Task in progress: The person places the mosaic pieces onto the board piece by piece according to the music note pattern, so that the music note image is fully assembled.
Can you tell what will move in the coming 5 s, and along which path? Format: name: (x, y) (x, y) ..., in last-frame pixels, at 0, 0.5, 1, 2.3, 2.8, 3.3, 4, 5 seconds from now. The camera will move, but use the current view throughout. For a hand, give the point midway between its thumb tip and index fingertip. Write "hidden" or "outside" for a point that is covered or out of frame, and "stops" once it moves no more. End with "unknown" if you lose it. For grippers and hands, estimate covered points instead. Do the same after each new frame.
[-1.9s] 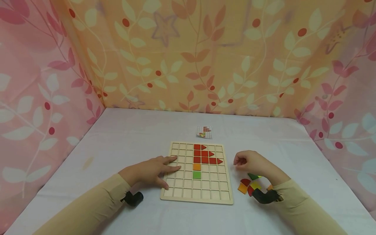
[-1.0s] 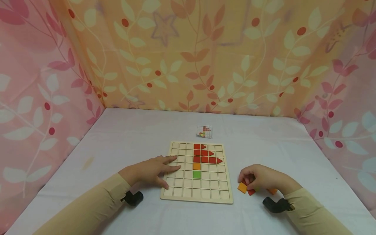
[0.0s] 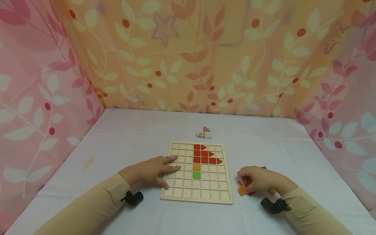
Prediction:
orange square tile: (243, 191) (227, 175) (207, 171) (196, 184) stops
right hand: (243, 190) (229, 175) (209, 171) (197, 182) (201, 179) (221, 174) (249, 180) (250, 192)

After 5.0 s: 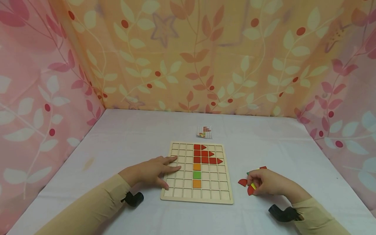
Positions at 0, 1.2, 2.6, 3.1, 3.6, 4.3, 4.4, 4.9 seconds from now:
red quarter-circle tile: (251, 191) (253, 190) (206, 186) (198, 192) stops
right hand: (251, 192) (254, 192) (206, 185) (199, 190) (197, 193) (195, 194) (195, 193) (204, 185)

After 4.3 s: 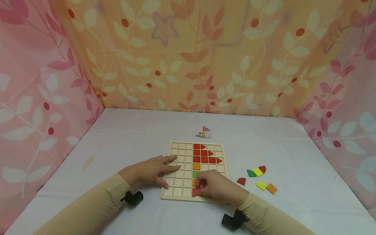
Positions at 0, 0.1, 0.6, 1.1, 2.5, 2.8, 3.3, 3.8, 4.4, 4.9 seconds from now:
red quarter-circle tile: (241, 181) (241, 181) (241, 181) (241, 181) (241, 180) (239, 182) (209, 172) (187, 172) (181, 172) (180, 174)
right hand: (195, 193) (195, 192) (204, 184) (228, 171) (243, 183) (240, 181) (210, 172) (187, 171) (180, 169) (179, 172)

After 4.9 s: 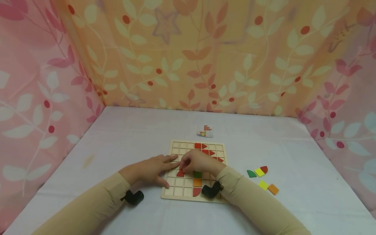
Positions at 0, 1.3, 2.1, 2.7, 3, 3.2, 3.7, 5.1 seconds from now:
red quarter-circle tile: (264, 170) (264, 170) (264, 170) (264, 169) (262, 168) (262, 168) (257, 170) (242, 159)
right hand: (180, 172) (212, 162) (259, 166) (266, 171) (264, 171) (263, 172) (262, 172) (244, 163)

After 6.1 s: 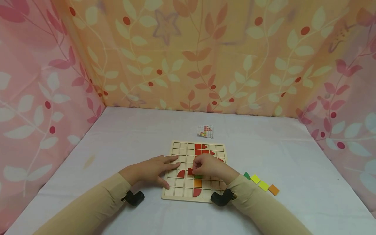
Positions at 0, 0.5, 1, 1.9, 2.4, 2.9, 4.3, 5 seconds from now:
yellow square tile: (256, 179) (256, 179) (256, 179) (256, 179) (255, 179) (253, 179) (199, 176) (188, 182)
right hand: (193, 174) (190, 174) (193, 171) (235, 167) (253, 178) (256, 183) (200, 176) (189, 180)

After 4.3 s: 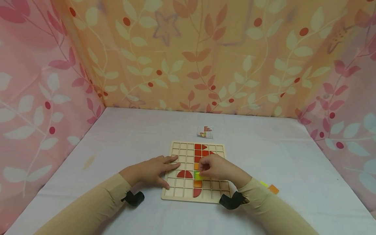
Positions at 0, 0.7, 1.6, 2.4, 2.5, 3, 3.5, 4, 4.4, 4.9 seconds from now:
yellow square tile: (199, 176) (188, 182) stops
orange square tile: (274, 189) (274, 189) (274, 189) (274, 189) (274, 189) (274, 189) (272, 189) (271, 189) (265, 188) (231, 174)
right hand: (199, 176) (189, 180) (193, 177) (235, 172) (240, 173) (265, 183) (273, 190) (273, 191) (266, 187) (231, 173)

